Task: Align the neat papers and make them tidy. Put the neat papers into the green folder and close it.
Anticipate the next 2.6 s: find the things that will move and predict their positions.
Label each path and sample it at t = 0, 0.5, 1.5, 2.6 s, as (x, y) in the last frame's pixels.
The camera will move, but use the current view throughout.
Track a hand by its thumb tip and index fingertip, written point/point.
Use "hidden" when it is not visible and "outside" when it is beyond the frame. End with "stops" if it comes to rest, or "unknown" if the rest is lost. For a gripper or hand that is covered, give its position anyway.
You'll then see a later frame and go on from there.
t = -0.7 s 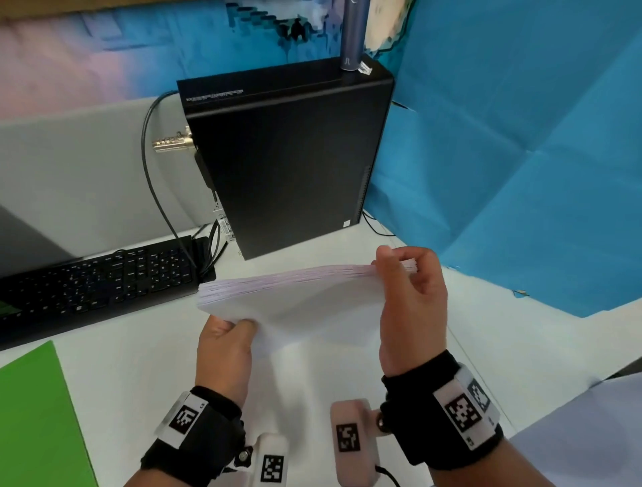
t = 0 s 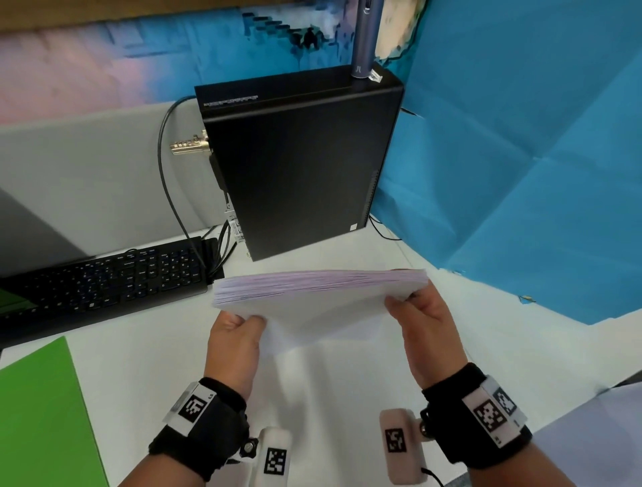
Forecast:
stack of white papers: (321, 303) (319, 302) outside outside
left hand: (264, 320)/(260, 322) (262, 327)/(272, 312) outside outside
right hand: (389, 303)/(379, 283) (378, 316)/(363, 303) (66, 437)/(39, 428) (36, 432)/(43, 416)

